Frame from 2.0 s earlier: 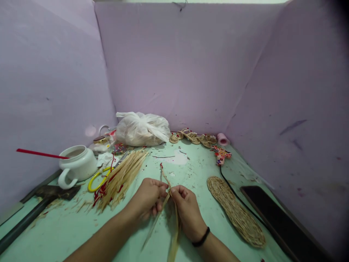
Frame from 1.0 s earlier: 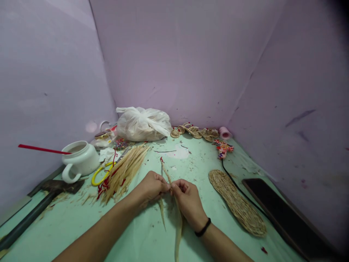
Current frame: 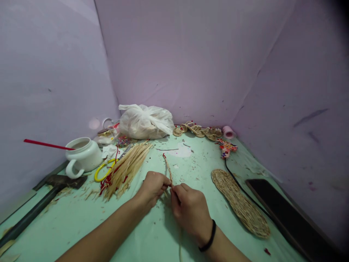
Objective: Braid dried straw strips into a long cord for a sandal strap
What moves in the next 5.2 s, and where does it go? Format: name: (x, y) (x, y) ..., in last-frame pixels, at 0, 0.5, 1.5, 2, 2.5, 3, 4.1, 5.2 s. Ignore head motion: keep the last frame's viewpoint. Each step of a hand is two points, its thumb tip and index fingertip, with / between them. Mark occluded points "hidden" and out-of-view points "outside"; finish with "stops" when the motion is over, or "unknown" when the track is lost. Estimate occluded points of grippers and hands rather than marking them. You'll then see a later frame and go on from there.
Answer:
braided straw cord with red-tied tip: (172, 186) (171, 179) (176, 182) (178, 180) (173, 184) (172, 185) (185, 195) (175, 180)
right hand: (174, 193)/(171, 198) (175, 180)/(175, 185) (177, 181)/(179, 185) (177, 180)/(180, 185) (173, 184)/(173, 188) (175, 187)/(173, 193) (197, 166)/(195, 169) (197, 154)/(198, 151)

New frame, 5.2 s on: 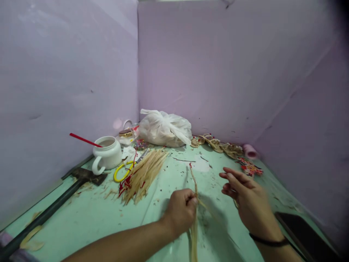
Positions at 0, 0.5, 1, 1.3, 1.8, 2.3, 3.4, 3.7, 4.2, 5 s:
braided straw cord with red-tied tip: (196, 195) (198, 192) (199, 190) (192, 197) (196, 195) (199, 197) (201, 198) (201, 197) (203, 194) (205, 196)
single dried straw strip: hidden hidden (161, 144) (241, 178) (203, 206) (229, 245) (223, 246) (200, 239) (195, 243) (185, 236)
right hand: (226, 172)/(225, 168) (163, 147)/(164, 150) (172, 127)/(174, 129) (240, 160)/(239, 161) (205, 206)/(198, 205) (204, 205)/(203, 207) (202, 204)/(205, 216) (201, 204)/(204, 210) (202, 202)/(198, 200) (202, 206)/(199, 201)

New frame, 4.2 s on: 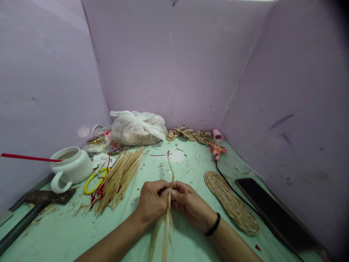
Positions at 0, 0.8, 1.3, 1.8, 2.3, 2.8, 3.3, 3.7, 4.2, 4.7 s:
braided straw cord with red-tied tip: (172, 183) (175, 184) (172, 186) (171, 185) (172, 185) (176, 186) (164, 188) (168, 187) (167, 186) (164, 188)
single dried straw strip: (166, 229) (159, 226) (160, 224) (145, 223) (150, 228) (169, 190) (145, 234) (136, 241) (134, 242) (129, 257)
left hand: (171, 190)/(173, 197) (174, 191)/(178, 196) (172, 189)/(169, 194) (172, 190)/(169, 190) (169, 189)/(169, 191) (176, 203)/(180, 202) (171, 183)/(165, 188) (171, 190)/(171, 200) (166, 189)/(167, 194) unknown
right hand: (169, 191)/(169, 190) (171, 194)/(170, 190) (171, 190)/(174, 191) (171, 186)/(173, 191) (171, 186)/(174, 189) (174, 184)/(178, 190) (163, 192)/(169, 206) (167, 186)/(171, 196) (169, 189)/(169, 192) (169, 207)/(161, 206)

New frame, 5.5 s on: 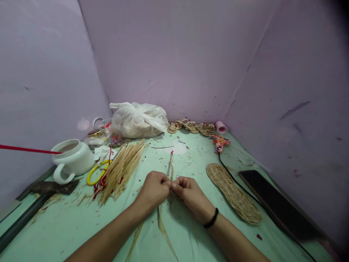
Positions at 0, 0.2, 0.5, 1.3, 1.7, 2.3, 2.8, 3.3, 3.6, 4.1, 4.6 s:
braided straw cord with red-tied tip: (171, 181) (173, 181) (174, 179) (172, 181) (167, 182) (169, 182) (170, 183) (167, 183) (169, 183) (182, 194) (191, 207)
left hand: (168, 184)/(167, 191) (169, 185)/(169, 191) (169, 185)/(169, 190) (169, 182)/(171, 182) (165, 189)/(165, 192) (167, 184)/(165, 188) (164, 188)/(165, 194) unknown
right hand: (171, 185)/(176, 190) (174, 184)/(177, 188) (175, 180)/(176, 185) (171, 180)/(174, 185) (169, 184)/(170, 189) (171, 184)/(170, 188) (174, 187)/(177, 193) (169, 200)/(162, 202) (179, 174)/(178, 181) (195, 159)/(189, 164) (195, 156)/(194, 167)

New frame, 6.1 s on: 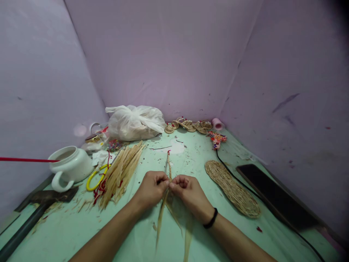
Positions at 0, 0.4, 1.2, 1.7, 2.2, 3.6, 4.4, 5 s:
left hand: (170, 183)/(168, 189) (172, 184)/(169, 191) (169, 199)/(174, 198) (169, 182)/(170, 185) (166, 189)/(165, 191) (167, 183)/(167, 188) (167, 182)/(169, 184) (165, 190)/(164, 194)

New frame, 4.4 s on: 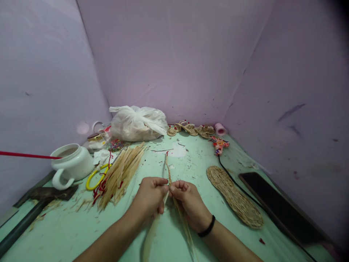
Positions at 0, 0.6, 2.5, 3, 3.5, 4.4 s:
braided straw cord with red-tied tip: (170, 183) (168, 187) (194, 208) (192, 207) (176, 196) (167, 139)
left hand: (169, 185)/(171, 188) (166, 194)/(165, 198) (183, 229)/(177, 237) (186, 224)/(178, 231) (173, 206)/(168, 208) unknown

